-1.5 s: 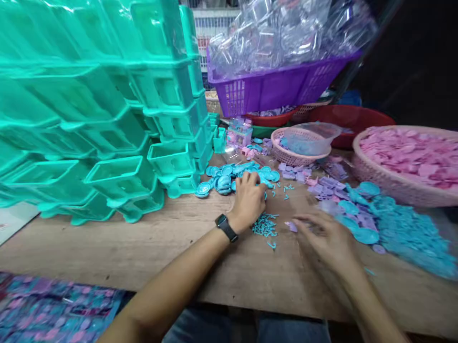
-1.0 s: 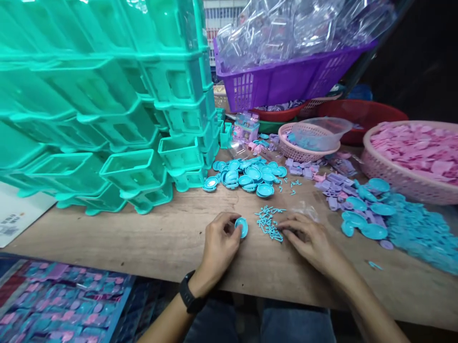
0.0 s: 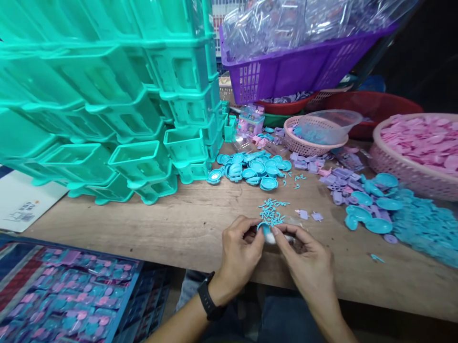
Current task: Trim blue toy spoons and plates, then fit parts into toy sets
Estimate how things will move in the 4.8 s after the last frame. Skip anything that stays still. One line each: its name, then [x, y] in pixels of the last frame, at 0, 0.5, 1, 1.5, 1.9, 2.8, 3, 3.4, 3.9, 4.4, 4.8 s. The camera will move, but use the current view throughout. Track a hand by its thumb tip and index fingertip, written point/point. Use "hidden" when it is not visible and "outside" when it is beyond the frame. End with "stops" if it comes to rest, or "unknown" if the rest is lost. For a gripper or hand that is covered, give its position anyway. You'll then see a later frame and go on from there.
small white-handled trimming knife: [271, 237] [271, 237] [271, 237] [271, 237] [270, 241] [399, 190] [330, 204] [297, 211] hidden hidden hidden
blue toy plate: hidden hidden hidden hidden hidden hidden hidden [254, 211] [268, 235] stops
left hand: [261, 229]/[266, 226] [263, 228]/[268, 226] [262, 227]/[268, 225] [261, 226]/[267, 225] [262, 230]/[271, 231] [268, 182]/[259, 184] [262, 182]/[260, 185] [247, 208]/[253, 209] [268, 226]/[273, 228] [267, 227]/[275, 229] [268, 228]/[278, 229]
right hand: [275, 229]/[272, 230] [275, 228]/[271, 231] [275, 227]/[272, 231] [273, 225]/[270, 229] [271, 227]/[269, 232] [381, 176]/[376, 178] [315, 195]/[309, 194] [290, 208]/[284, 209] [274, 221]/[274, 221] [278, 222]/[275, 221] [276, 225]/[274, 225]

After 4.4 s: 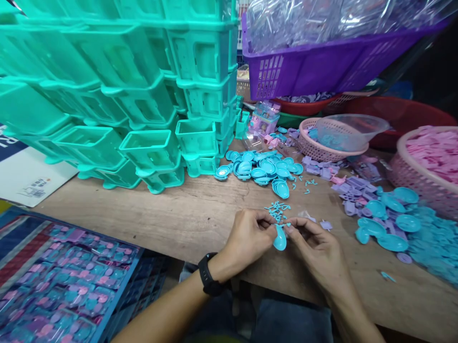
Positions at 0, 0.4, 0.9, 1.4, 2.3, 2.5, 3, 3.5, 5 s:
small white-handled trimming knife: hidden hidden [416, 211] [300, 215] hidden hidden hidden hidden [314, 238]
blue toy plate: [279, 238] [281, 238] [374, 200] stops
blue toy plate: hidden hidden hidden [266, 206] [276, 228] [277, 227] [276, 226] hidden hidden
left hand: [274, 230]/[282, 233] [274, 232]/[284, 234] [279, 187]/[276, 182] [259, 201]/[266, 201] [270, 223]/[279, 223] [273, 224]/[280, 226] [273, 223]/[275, 233] [276, 228]/[281, 240] [251, 217]/[259, 215]
right hand: [286, 226]/[282, 225] [284, 229]/[280, 229] [402, 196]/[394, 198] [289, 207]/[284, 208] [284, 228]/[283, 229] [284, 228]/[282, 227] [281, 226]/[280, 227] [281, 224]/[281, 226] [302, 232]/[297, 230]

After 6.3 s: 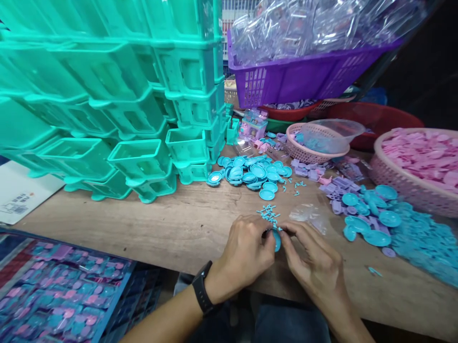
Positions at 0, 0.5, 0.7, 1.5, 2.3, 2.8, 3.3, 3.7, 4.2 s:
small white-handled trimming knife: hidden hidden hidden [290, 235] [267, 248] [275, 250] [276, 250] [287, 248] [324, 222]
blue toy plate: [276, 240] [274, 238] [272, 237] [341, 182] stops
blue toy plate: hidden hidden hidden [254, 235] [259, 224] [265, 232] [266, 233] [276, 231] hidden
left hand: [269, 233]/[276, 236] [267, 231]/[275, 237] [263, 233]/[272, 237] [245, 230]/[248, 230] [259, 227]/[258, 220] [261, 230]/[265, 232] [266, 234]/[266, 244] [279, 239]/[280, 235] [258, 196]/[262, 193]
right hand: [285, 231]/[278, 230] [284, 232]/[278, 229] [280, 236]/[267, 227] [282, 230]/[276, 231] [274, 238]/[270, 238] [278, 234]/[275, 237] [278, 234]/[273, 239] [284, 226]/[282, 232] [314, 209]/[310, 213]

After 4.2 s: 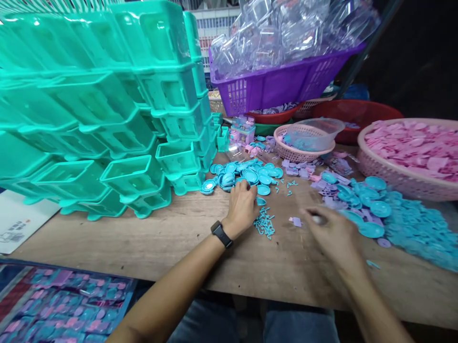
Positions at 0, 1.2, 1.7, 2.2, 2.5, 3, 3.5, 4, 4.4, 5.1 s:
small white-handled trimming knife: [317, 219] [272, 220] hidden hidden hidden hidden hidden hidden hidden [256, 257]
blue toy plate: hidden [239, 233] [241, 245] [244, 279] [251, 285] hidden hidden hidden hidden hidden
blue toy plate: hidden hidden hidden hidden hidden hidden [223, 221] [231, 235] [236, 240] [246, 247]
blue toy plate: hidden hidden hidden hidden hidden hidden [208, 214] [213, 222] stops
left hand: [252, 200]/[256, 197] [233, 232]/[239, 228] [239, 245]/[245, 241] [239, 274]/[249, 278] [246, 287]/[256, 293] [206, 195]/[208, 194] [215, 221]/[214, 207] [221, 233]/[231, 232] [229, 238]/[236, 236] [248, 249]/[254, 243]
right hand: [305, 208]/[304, 212] [260, 214]/[259, 213] [248, 251]/[246, 247] [255, 298]/[245, 284] [259, 294]/[248, 287] [371, 185]/[363, 188] [268, 224]/[265, 227] [277, 230]/[273, 224] [280, 223]/[278, 223] [254, 247]/[252, 243]

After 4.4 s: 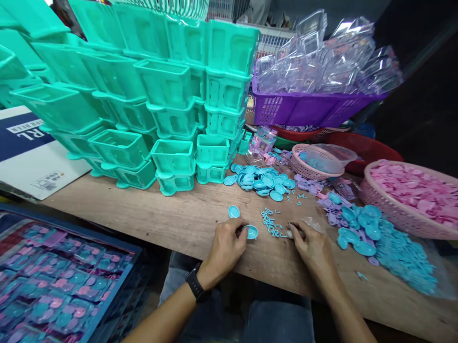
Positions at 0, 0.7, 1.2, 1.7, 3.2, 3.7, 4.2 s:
small white-handled trimming knife: hidden [270, 248] [276, 248] [278, 248] [304, 215] [282, 217] [264, 241]
blue toy plate: [251, 232] [262, 238] [261, 235] [263, 236] hidden hidden hidden
blue toy plate: [234, 212] [234, 212] [234, 212] [234, 212] [236, 214] [242, 219] [255, 227]
left hand: [245, 229]/[251, 228] [265, 240]/[270, 236] [260, 236]/[267, 241] [261, 237]/[268, 241] [232, 213]/[235, 210] [239, 219]/[240, 214] [257, 225]/[254, 219]
right hand: [290, 226]/[286, 227] [271, 238]/[265, 236] [270, 239]/[265, 241] [272, 237]/[267, 242] [298, 209]/[296, 213] [270, 206]/[270, 213] [267, 230]/[261, 225]

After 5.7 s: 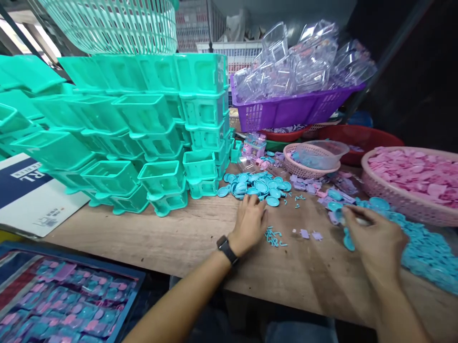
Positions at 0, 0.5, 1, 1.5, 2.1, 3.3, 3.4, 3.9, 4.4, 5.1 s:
small white-handled trimming knife: [361, 221] [289, 238] [290, 244] [264, 249] [275, 246] [296, 254] [300, 255] [279, 256] [261, 253] [261, 254]
blue toy plate: hidden hidden [257, 218] [261, 233] hidden hidden hidden hidden hidden hidden
blue toy plate: hidden hidden hidden hidden hidden [243, 234] [243, 235] [249, 238] [258, 241] [258, 242]
left hand: [266, 211]/[268, 207] [261, 206]/[265, 206] [250, 216]/[254, 210] [258, 232]/[262, 228] [260, 233]/[265, 243] [244, 239]/[244, 240] [242, 237]/[244, 234] [243, 238]/[249, 237] [254, 241]/[261, 241] [255, 244]/[261, 250]
right hand: [344, 206]/[342, 208] [277, 231]/[273, 230] [288, 232]/[287, 231] [267, 239]/[261, 237] [268, 237]/[259, 240] [286, 248]/[282, 249] [289, 248]/[288, 249] [280, 249]/[280, 248] [263, 246]/[265, 249] [261, 242]/[262, 245]

